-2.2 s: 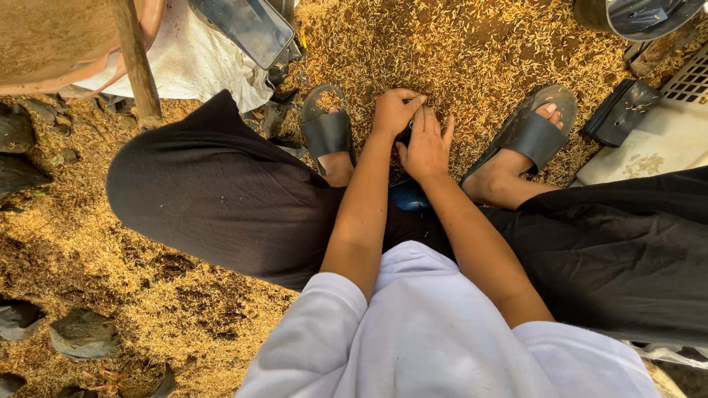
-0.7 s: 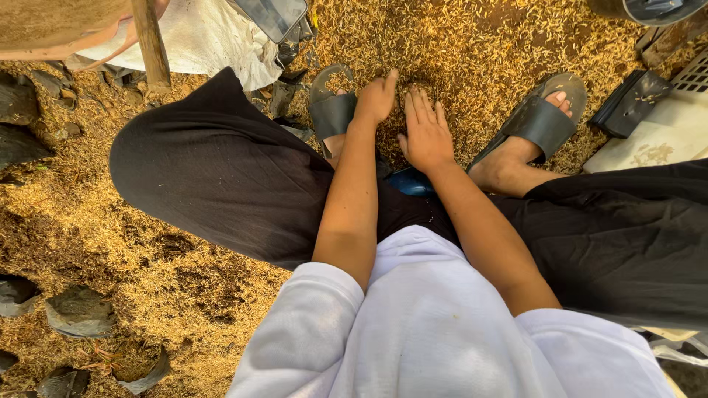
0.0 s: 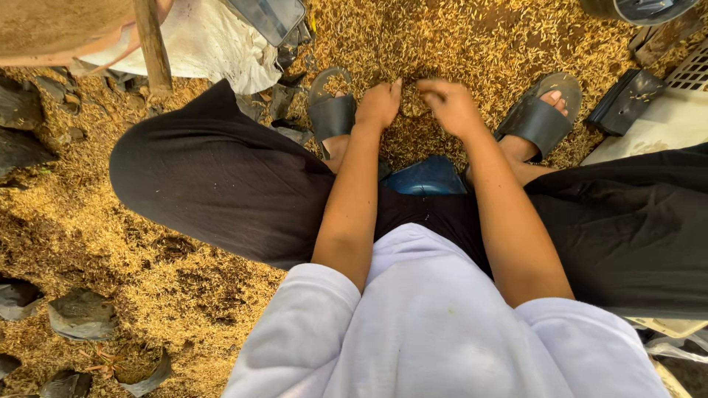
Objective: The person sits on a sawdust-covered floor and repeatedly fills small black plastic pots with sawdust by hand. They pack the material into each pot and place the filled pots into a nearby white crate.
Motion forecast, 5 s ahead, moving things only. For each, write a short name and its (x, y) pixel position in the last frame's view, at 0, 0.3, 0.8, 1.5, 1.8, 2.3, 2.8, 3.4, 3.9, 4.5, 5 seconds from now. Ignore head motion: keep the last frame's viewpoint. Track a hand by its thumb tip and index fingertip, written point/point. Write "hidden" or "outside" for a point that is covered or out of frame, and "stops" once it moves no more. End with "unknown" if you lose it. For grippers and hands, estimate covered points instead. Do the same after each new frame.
small black plastic pot: (412, 101) (406, 118) (421, 116) (415, 98) (414, 98) (412, 96) (395, 100) (414, 61) outside (660, 223) (670, 220)
left hand: (401, 78)/(396, 93) (404, 105)/(400, 112) (419, 97)/(392, 83) (402, 73)/(397, 93) (400, 76)/(391, 89) (399, 79)/(386, 90) (403, 69)/(392, 58) (362, 32)/(375, 41) (384, 28)/(394, 43) (381, 45)/(378, 54) (381, 48)/(379, 57)
right hand: (424, 96)/(414, 83) (410, 115)/(409, 113) (438, 131)/(480, 116) (429, 101)/(430, 83) (434, 92)/(433, 81) (427, 93)/(435, 75) (388, 112)/(413, 69) (429, 39)/(419, 61) outside (678, 238)/(672, 246) (663, 200)/outside

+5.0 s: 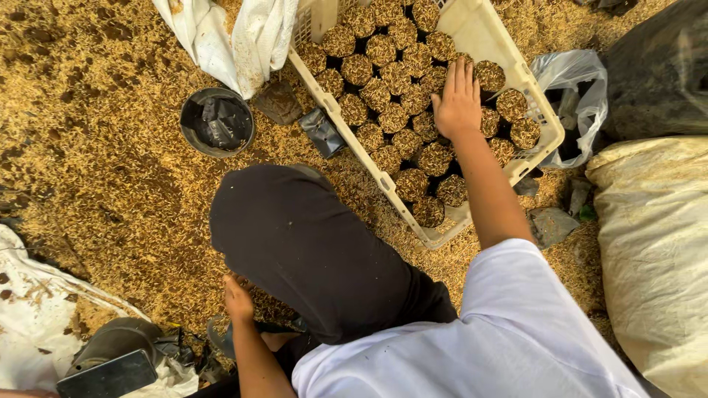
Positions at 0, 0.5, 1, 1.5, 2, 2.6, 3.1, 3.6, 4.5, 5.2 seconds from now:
small black plastic pot: (456, 93) (461, 95) (461, 95) (461, 95) (461, 95) (465, 101) (459, 96) (457, 108) (451, 101) (451, 101)
left hand: (222, 272)/(237, 265) (226, 284)/(233, 281) (247, 278)/(244, 269) (259, 278)/(251, 266) (262, 279)/(248, 265) (259, 271)/(250, 261) (264, 276)/(256, 262) (261, 275)/(256, 269) (258, 278)/(253, 278) (193, 240)/(204, 224)
right hand: (433, 96)/(455, 63) (473, 56)/(457, 48) (481, 82)/(473, 74) (502, 63)/(505, 63) (455, 78)/(457, 79) (485, 100)/(492, 104) (465, 69)/(477, 64) (437, 103)/(458, 92) (248, 122)/(239, 109) (168, 144)/(145, 133)

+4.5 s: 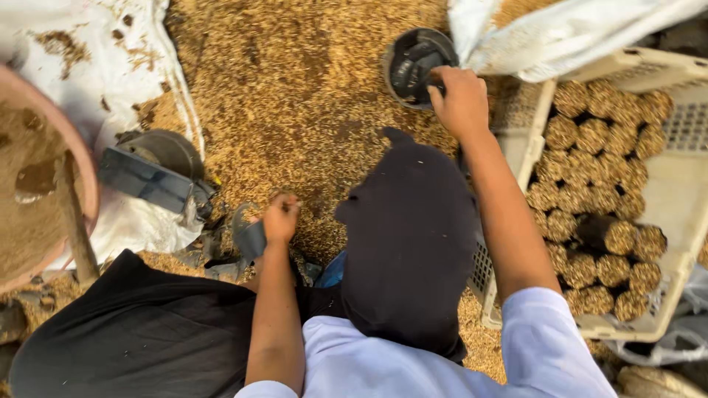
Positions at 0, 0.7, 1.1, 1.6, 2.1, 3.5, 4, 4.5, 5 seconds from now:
small black plastic pot: hidden (367, 67) (276, 102) (278, 105) (259, 111) (284, 123) (274, 138) (270, 158) (273, 145)
left hand: (298, 202)/(294, 198) (298, 138)/(312, 131) (267, 119)/(271, 111) (267, 120)/(254, 112) (253, 132)/(248, 120) (251, 137)/(240, 113) (257, 137)/(244, 120) (259, 145)/(240, 126) (261, 146)/(224, 118)
right hand: (429, 90)/(433, 73) (387, 62)/(375, 33) (284, 111)/(274, 86) (277, 110)/(281, 93) (273, 122)/(274, 117) (322, 117)/(316, 96) (288, 129)/(291, 115) (271, 142)/(298, 136) (285, 134)/(286, 112)

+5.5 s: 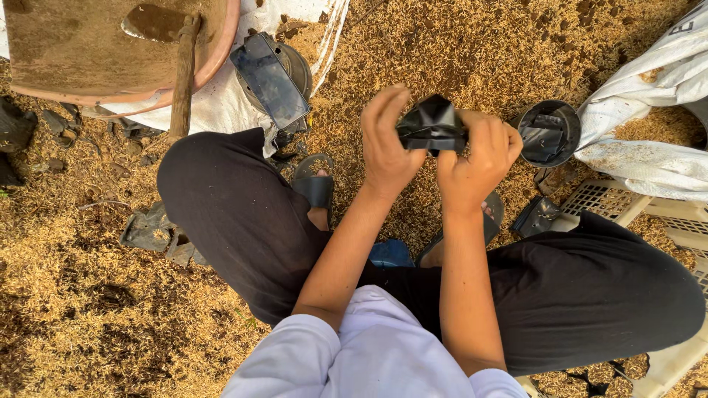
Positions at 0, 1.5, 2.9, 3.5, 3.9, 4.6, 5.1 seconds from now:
small black plastic pot: (431, 125) (416, 149) (354, 152) (368, 160) (376, 161) (341, 149) (333, 142)
left hand: (425, 121)/(409, 94) (407, 142)/(404, 136) (343, 159)/(347, 138) (355, 168)/(361, 145) (376, 172)/(372, 149) (338, 161)/(330, 134) (328, 154)/(319, 126)
right hand: (451, 126)/(461, 114) (430, 144)/(445, 129) (396, 156)/(419, 140) (381, 164)/(389, 152) (389, 149)/(391, 150) (369, 195)/(407, 165) (352, 170)/(369, 141)

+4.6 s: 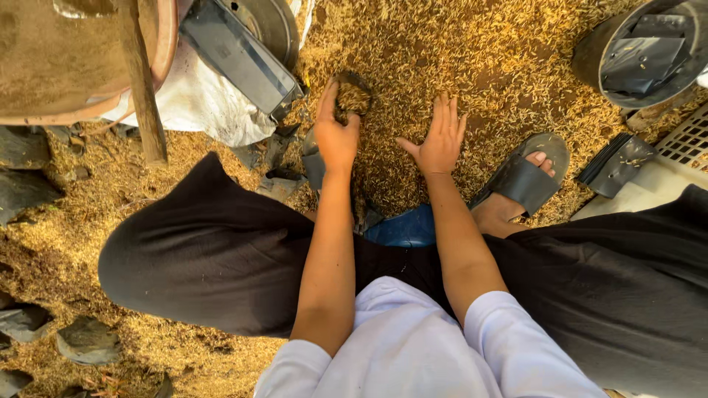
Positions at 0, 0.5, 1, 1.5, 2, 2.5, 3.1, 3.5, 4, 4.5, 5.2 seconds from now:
small black plastic pot: (352, 97) (338, 93) (332, 100) (322, 113) (313, 103) (365, 105) (412, 109) (422, 111) (404, 119) (413, 117) (413, 116)
left hand: (351, 114)/(334, 81) (336, 110)/(318, 77) (331, 113)/(314, 81) (320, 130)/(301, 99) (309, 114)/(289, 84) (359, 120)/(353, 83) (405, 124)/(407, 87) (420, 126)/(421, 95) (407, 124)/(400, 92) (409, 126)/(404, 94) (405, 129)/(406, 94)
right hand: (395, 142)/(440, 97) (371, 115)/(387, 74) (363, 170)/(349, 128) (361, 173)/(345, 118) (354, 186)/(334, 142) (419, 109)/(428, 84) (437, 132)/(438, 108) (421, 94)/(425, 82) (397, 126)/(397, 111) (408, 119)/(411, 104) (422, 130)/(426, 120)

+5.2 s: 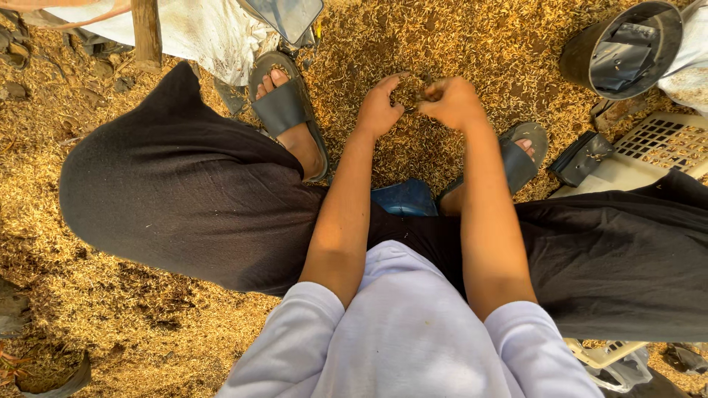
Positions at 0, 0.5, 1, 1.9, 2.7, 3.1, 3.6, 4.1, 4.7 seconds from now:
small black plastic pot: (410, 94) (401, 95) (408, 91) (409, 106) (410, 101) (414, 108) (410, 111) (403, 109) (403, 109)
left hand: (399, 108)/(405, 74) (399, 107)/(406, 69) (409, 102)/(397, 64) (414, 100)/(407, 79) (417, 97)/(414, 88) (410, 102)/(413, 97) (374, 135)/(377, 106) (405, 142)/(380, 126) (355, 130)/(340, 116)
right hand: (420, 106)/(424, 98) (415, 115)/(397, 85) (417, 87)/(429, 85) (429, 119)/(437, 116) (382, 142)/(411, 103) (386, 144)/(404, 104) (426, 124)/(430, 106) (408, 138)/(430, 129) (391, 153)/(381, 140)

